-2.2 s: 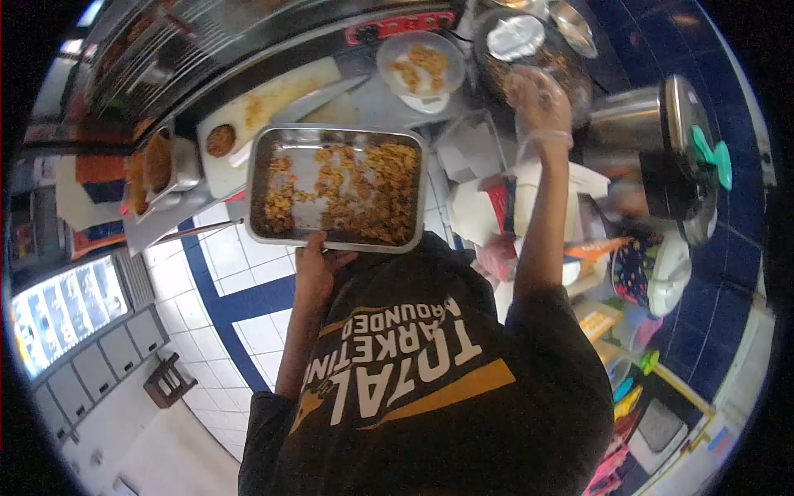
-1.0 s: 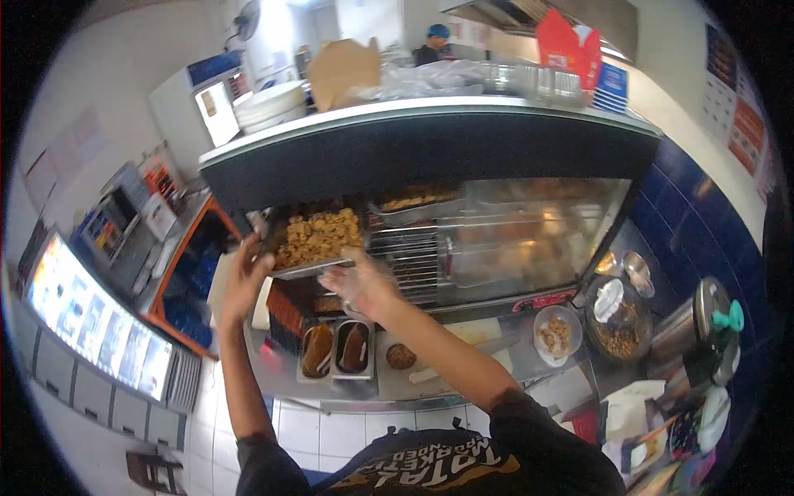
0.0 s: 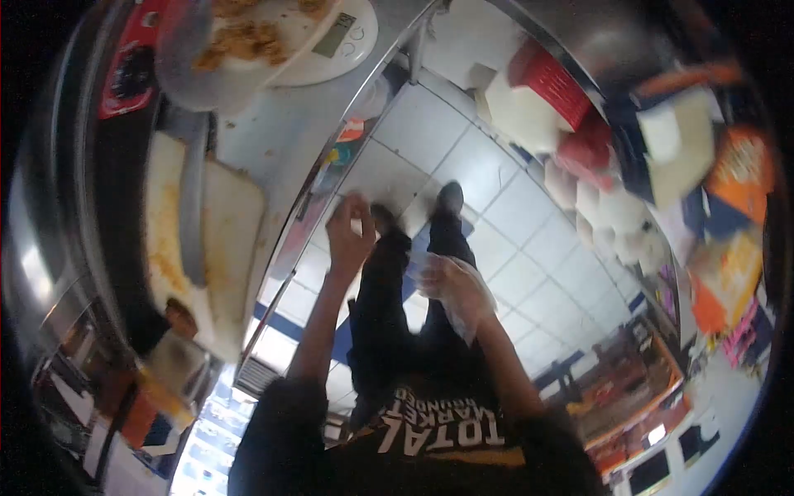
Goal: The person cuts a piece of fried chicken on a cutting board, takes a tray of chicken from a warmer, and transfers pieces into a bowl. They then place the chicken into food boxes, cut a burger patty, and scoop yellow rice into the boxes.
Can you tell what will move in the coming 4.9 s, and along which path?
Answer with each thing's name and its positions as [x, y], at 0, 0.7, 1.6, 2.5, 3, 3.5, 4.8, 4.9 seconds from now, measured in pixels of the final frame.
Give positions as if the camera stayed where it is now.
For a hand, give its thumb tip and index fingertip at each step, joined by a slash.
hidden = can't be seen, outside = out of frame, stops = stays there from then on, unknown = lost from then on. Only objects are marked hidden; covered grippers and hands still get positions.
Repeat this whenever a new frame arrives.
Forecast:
translucent plastic bowl: [242, 43] [242, 43] [216, 1] outside outside stops
small portion of fried chicken pieces: [248, 37] hidden outside [195, 200] [200, 314] [532, 434] hidden hidden
small orange, green and white box: hidden hidden [94, 470] [95, 455] outside outside [689, 450] [689, 450]
large white-handled knife: [192, 198] [192, 198] [192, 198] [192, 198] [192, 198] [192, 198] [204, 228] [209, 227]
left hand: [351, 210]/[349, 197] [334, 105]/[306, 117] [156, 333]/[204, 292] [160, 337]/[203, 291] [178, 412]/[214, 393] outside [213, 311]/[198, 299] [210, 310]/[195, 300]
right hand: [447, 264]/[426, 261] [490, 257]/[480, 255] outside outside [304, 39]/[323, 30] [600, 442]/[578, 390] [566, 245]/[542, 246] [409, 370]/[413, 334]

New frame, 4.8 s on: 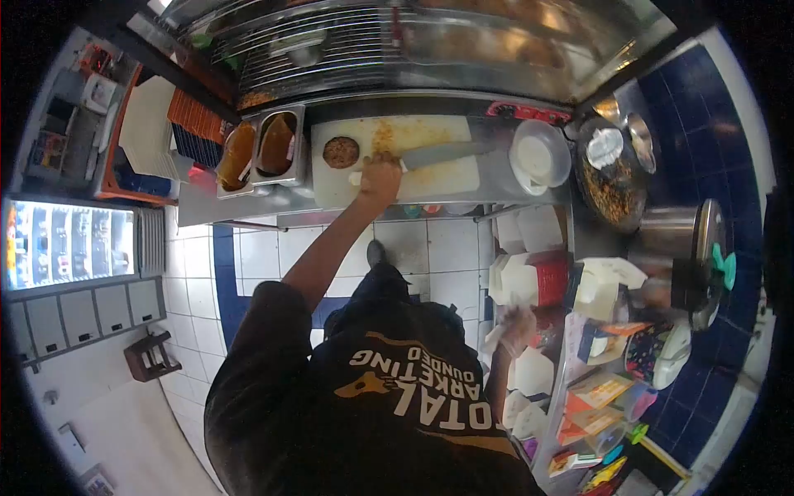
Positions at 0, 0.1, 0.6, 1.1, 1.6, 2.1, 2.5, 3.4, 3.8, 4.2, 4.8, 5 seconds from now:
large white-handled knife: [419, 157] [421, 160] [410, 171] [409, 240] [429, 185] [322, 226] [316, 207] [333, 190] [336, 182] [344, 186] [321, 184] [327, 187]
brown burger patty: [341, 153] [341, 153] [341, 153] [341, 153] [341, 153] [341, 153] [343, 165] stops
left hand: [391, 181]/[390, 167] [392, 178]/[390, 166] [387, 213]/[374, 203] [396, 279]/[387, 276] [411, 222]/[411, 222] [316, 279]/[310, 274] [314, 255]/[308, 253] [325, 224]/[314, 223] [325, 220]/[316, 226] [335, 221]/[323, 223] [310, 219]/[299, 219] [311, 218]/[303, 217]
right hand: [526, 312]/[515, 307] [506, 265]/[507, 261] [446, 196]/[445, 199] [481, 286]/[477, 289] [480, 329]/[482, 328] [380, 158]/[374, 145] [341, 155]/[336, 148] [361, 156]/[342, 143] [362, 147]/[345, 135] [366, 151]/[350, 141] [357, 152]/[335, 138] [358, 156]/[340, 142]

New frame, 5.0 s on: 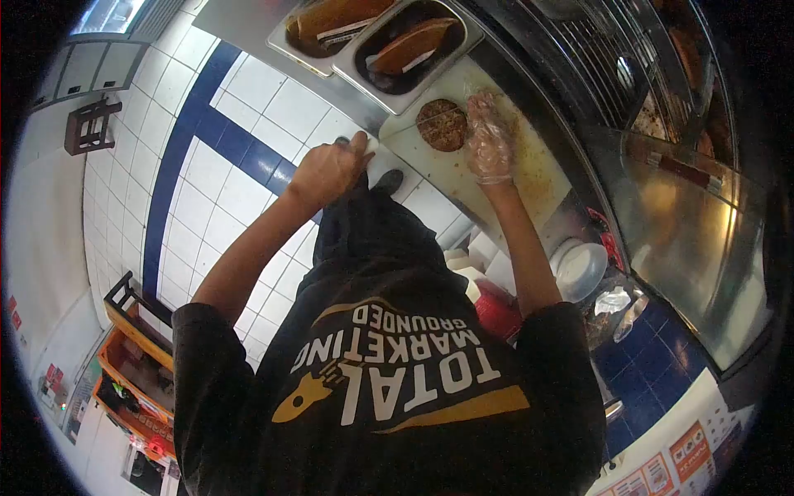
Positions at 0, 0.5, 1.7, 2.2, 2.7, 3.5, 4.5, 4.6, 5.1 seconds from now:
large white-handled knife: [409, 128] [377, 179] [375, 188] [422, 187] [437, 264] [489, 375] [498, 173] [496, 162] [494, 156]
brown burger patty: [442, 125] [441, 128] [443, 125] [444, 127] [505, 257] [510, 372] hidden hidden hidden
sliding glass warmer door: [676, 236] [676, 236] [676, 236] [676, 236] [676, 236] [676, 236] [676, 236] [676, 236] [734, 180]
left hand: [366, 152]/[356, 139] [341, 236]/[336, 225] [344, 246]/[344, 250] [394, 228]/[403, 236] [398, 286]/[389, 290] [492, 385]/[476, 381] [441, 174]/[458, 150] [438, 169]/[453, 143] [430, 197]/[449, 176]
right hand: [470, 130]/[470, 100] [443, 151]/[448, 109] [462, 118]/[436, 102] [453, 152]/[437, 103] [504, 282]/[546, 267] [505, 384]/[507, 383] [535, 198]/[530, 179] [538, 195]/[539, 181] [626, 69]/[670, 62]

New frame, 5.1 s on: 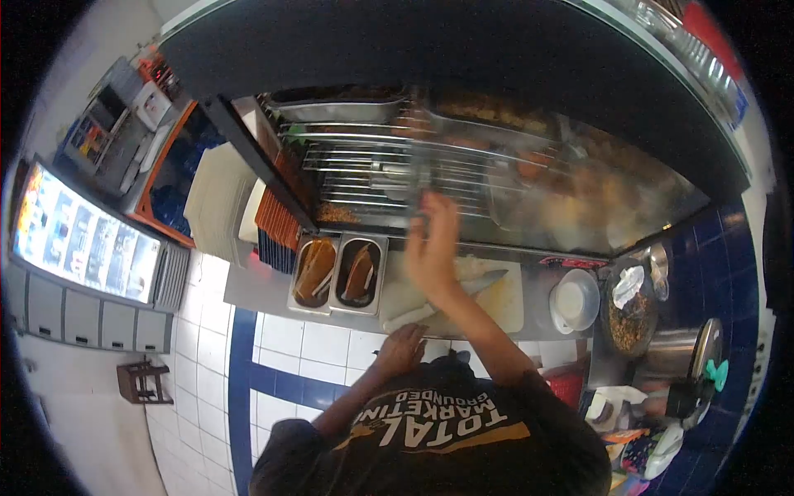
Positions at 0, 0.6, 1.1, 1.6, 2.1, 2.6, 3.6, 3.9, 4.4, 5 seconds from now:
brown burger patty: hidden [604, 413] [604, 413] [604, 413] [611, 436] hidden hidden hidden hidden hidden
white takeaway box with rice: [613, 407] [613, 407] [613, 407] [609, 418] [614, 445] [610, 460] outside outside outside outside
takeaway box with rice and chicken: [608, 449] [608, 449] [608, 449] [607, 446] [600, 457] [591, 467] outside outside outside outside
takeaway box of noodles: [589, 489] [589, 489] [589, 489] [589, 489] [589, 489] [589, 489] outside outside outside outside
sliding glass warmer door: [515, 174] [469, 190] [587, 296] hidden hidden hidden hidden hidden hidden hidden
left hand: [423, 344]/[424, 326] [481, 367]/[486, 359] [627, 375]/[620, 375] [589, 406]/[588, 390] [587, 443]/[595, 418] [577, 466]/[587, 444] outside/[576, 493] outside outside outside
right hand: [419, 222]/[428, 193] [313, 247]/[321, 229] [585, 475]/[593, 476] [588, 459]/[590, 459] [579, 479]/[581, 477] outside outside outside outside unknown

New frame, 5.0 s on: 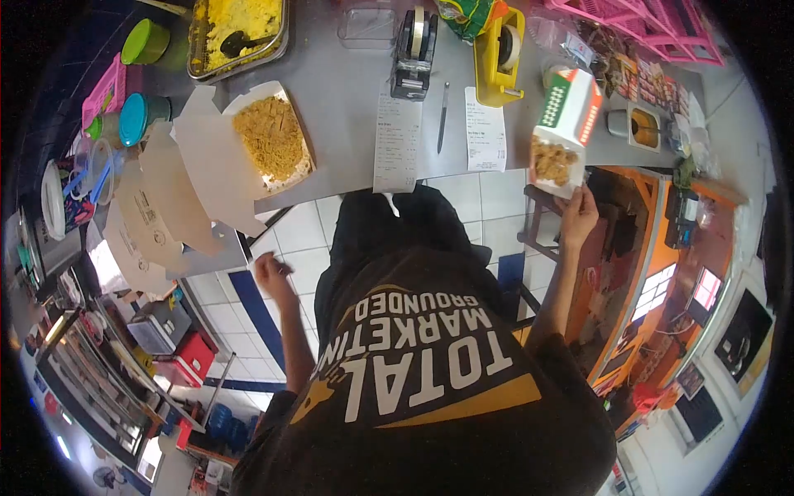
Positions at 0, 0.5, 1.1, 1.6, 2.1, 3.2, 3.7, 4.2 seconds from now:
small portion of fried chicken pieces: [553, 162] [565, 140] [565, 140] [565, 140] [565, 140] [565, 140] hidden hidden
small orange, green and white box: [561, 136] [559, 111] stops
black serving spoon: [236, 43] [236, 43] [236, 43] [236, 43] [233, 44] [244, 33] [249, 28] [253, 43]
left hand: [269, 257]/[272, 254] [289, 181]/[304, 184] [280, 182]/[300, 183] [274, 187]/[298, 191] [282, 177]/[292, 180] unknown
right hand: [577, 189]/[573, 183] [590, 170]/[588, 168] [419, 177]/[418, 167] [418, 149]/[417, 141] [250, 41]/[248, 33] unknown

